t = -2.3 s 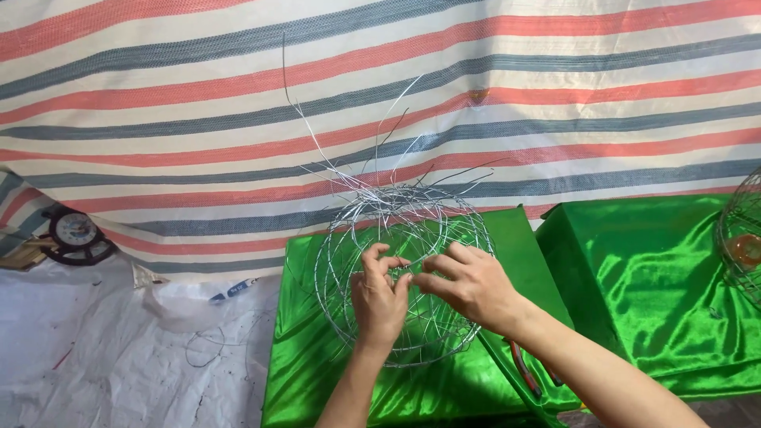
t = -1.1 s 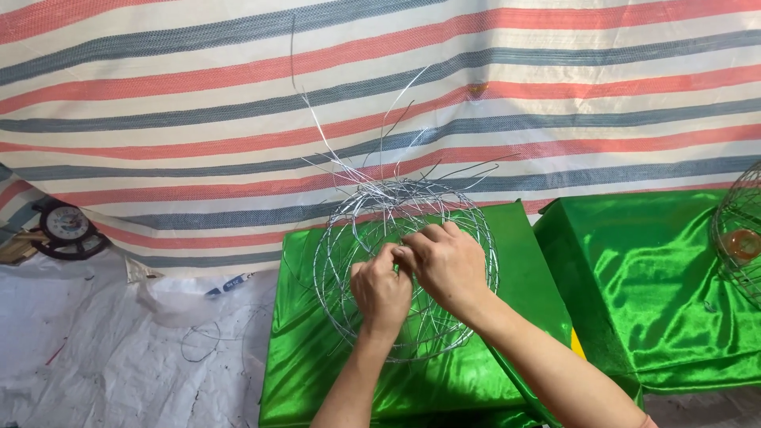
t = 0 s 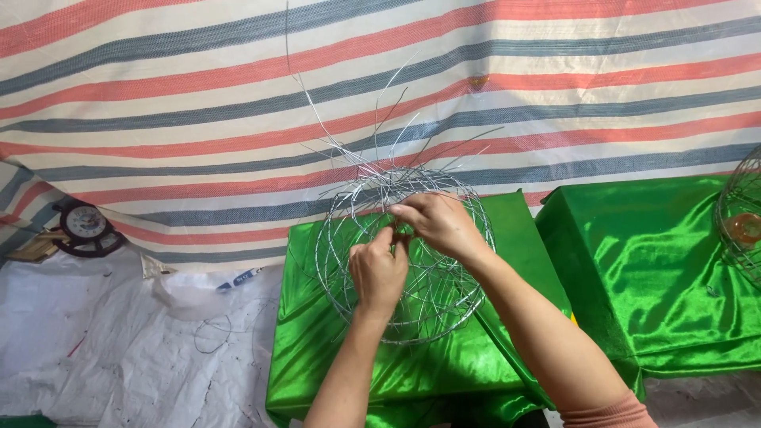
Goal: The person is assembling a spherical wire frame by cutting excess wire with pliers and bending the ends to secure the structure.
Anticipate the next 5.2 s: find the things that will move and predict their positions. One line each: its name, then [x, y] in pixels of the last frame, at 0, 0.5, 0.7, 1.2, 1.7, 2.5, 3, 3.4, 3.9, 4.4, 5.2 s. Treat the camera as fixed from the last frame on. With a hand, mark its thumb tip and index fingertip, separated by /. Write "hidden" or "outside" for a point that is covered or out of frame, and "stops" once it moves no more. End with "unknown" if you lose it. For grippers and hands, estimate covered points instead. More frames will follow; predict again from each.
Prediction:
spherical silver wire frame: [404, 252] [405, 249] [406, 251] [404, 250] [405, 249] [404, 246] [405, 247] [402, 246] [400, 247] [402, 242] [398, 238]
left hand: [400, 239]/[398, 232] [381, 248]/[384, 228] [396, 247]/[396, 232] [391, 253]/[384, 219] [386, 249]/[379, 220] [427, 368]/[428, 351] unknown
right hand: [395, 207]/[397, 216] [442, 258]/[435, 247] [421, 238]/[405, 229] [406, 237]/[397, 223] [405, 237]/[400, 224] [449, 320]/[446, 310] [463, 336]/[459, 323] [444, 347]/[441, 331] [444, 347]/[438, 335] [429, 333]/[425, 332] [417, 324]/[416, 320]

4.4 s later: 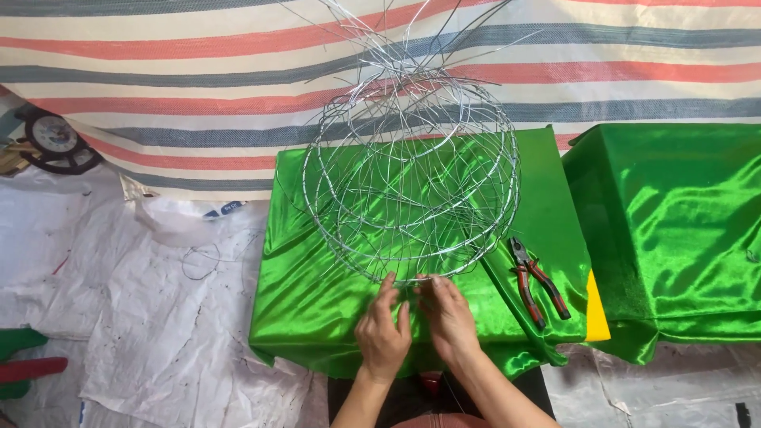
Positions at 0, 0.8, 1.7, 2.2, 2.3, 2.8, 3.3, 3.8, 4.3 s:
spherical silver wire frame: [411, 176] [407, 170] [411, 166] [408, 141] [406, 136] [401, 129] [403, 129] [402, 128] [395, 125]
left hand: [405, 300]/[399, 287] [403, 281]/[416, 273] [410, 284]/[415, 267] [413, 244]/[409, 242] [414, 241]/[408, 239] [407, 233]/[400, 230] [408, 233]/[402, 230] [410, 232]/[403, 230] [397, 215]/[388, 214]
right hand: [434, 282]/[428, 280] [420, 271]/[420, 266] [421, 282]/[423, 272] [418, 253]/[421, 246] [415, 249]/[418, 243] [409, 242]/[409, 235] [419, 227]/[416, 233] [414, 231]/[411, 235] [431, 221]/[422, 221]

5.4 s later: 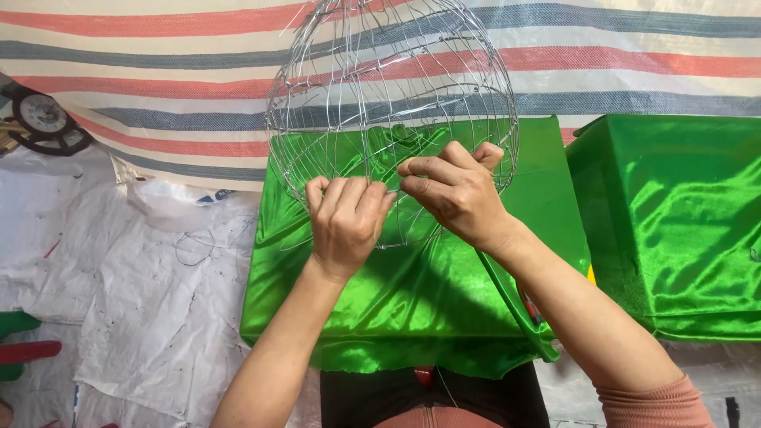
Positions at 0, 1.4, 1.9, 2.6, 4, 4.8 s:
spherical silver wire frame: [392, 107] [406, 190] [423, 192] [441, 193] [445, 184] [444, 182]
left hand: [389, 188]/[380, 189] [406, 344]/[406, 335] [410, 326]/[413, 321] [418, 319]/[427, 324] [421, 316]/[424, 329] [419, 321]/[419, 333]
right hand: [407, 177]/[403, 188] [430, 320]/[423, 313] [436, 328]/[431, 324] [433, 328]/[432, 326] [433, 331]/[431, 320] [441, 322]/[442, 318]

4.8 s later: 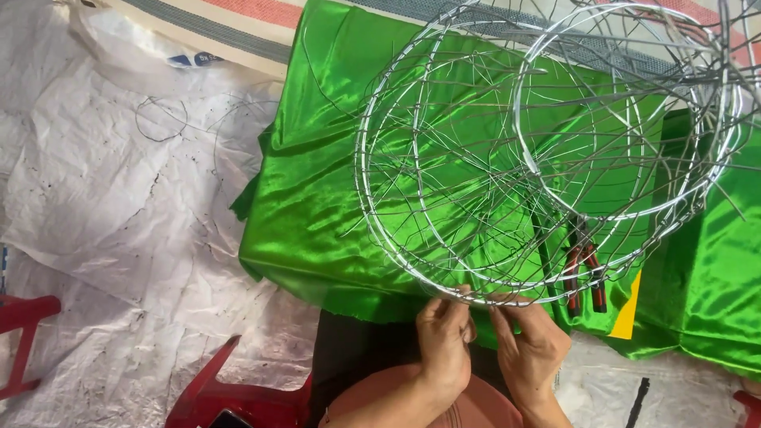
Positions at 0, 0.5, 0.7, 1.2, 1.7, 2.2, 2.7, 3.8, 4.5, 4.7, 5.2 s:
spherical silver wire frame: [554, 140] [548, 137] [545, 138] [545, 138] [541, 138] [540, 140] [539, 141] [553, 144] stops
left hand: [466, 296]/[464, 310] [452, 284]/[466, 297] [452, 284]/[472, 295] [451, 285]/[464, 326] [458, 288]/[485, 296] [454, 289]/[481, 296] [459, 294]/[474, 296] [450, 285]/[470, 308] [460, 294]/[480, 298] stops
right hand: [494, 304]/[497, 301] [493, 303]/[502, 295] [495, 303]/[504, 296] [499, 299]/[508, 299] [499, 300]/[507, 297] [500, 300]/[506, 295] [496, 302]/[504, 296] [574, 275]/[595, 277] [501, 305]/[494, 296] [498, 304]/[492, 296] [504, 300]/[494, 293]

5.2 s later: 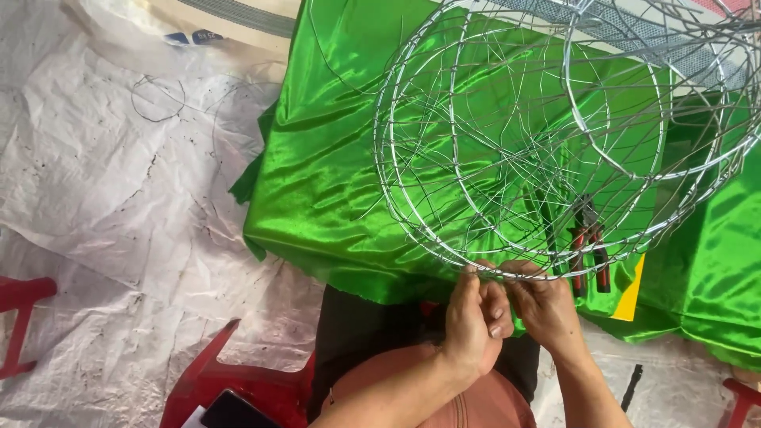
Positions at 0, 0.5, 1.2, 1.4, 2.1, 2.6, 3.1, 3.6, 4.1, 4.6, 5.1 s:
spherical silver wire frame: [571, 117] [570, 117] [570, 119] [572, 120] [570, 119] [577, 121] [576, 122] [575, 124] [578, 111] [570, 113] [539, 143]
left hand: [472, 273]/[491, 278] [469, 270]/[488, 290] [467, 267]/[487, 299] [469, 269]/[492, 288] [467, 265]/[498, 285] [471, 265]/[495, 278] [477, 274]/[499, 274] [473, 269]/[500, 269] [478, 307]/[476, 291] [486, 265]/[484, 261] [483, 266]/[491, 255]
right hand: [510, 278]/[501, 272] [507, 277]/[498, 271] [509, 275]/[507, 278] [510, 274]/[505, 277] [506, 272]/[501, 279] [515, 284]/[521, 282] [511, 275]/[505, 266] [501, 275]/[495, 272] [502, 263]/[501, 254] [507, 266]/[509, 274] [506, 274]/[508, 287]

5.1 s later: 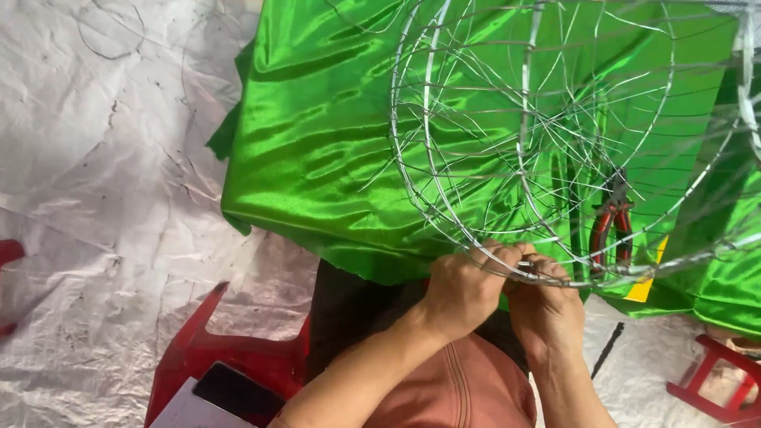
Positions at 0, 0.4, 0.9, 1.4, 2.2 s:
spherical silver wire frame: [601, 109] [591, 131] [586, 140] [590, 139] [596, 129]
left hand: [513, 258]/[523, 246] [517, 259]/[521, 247] [514, 260]/[527, 259] [519, 270]/[533, 265] [518, 261]/[533, 246]
right hand: [537, 265]/[536, 278] [546, 272]/[532, 268] [547, 274]/[535, 261] [546, 270]/[544, 268] [546, 263]/[536, 252]

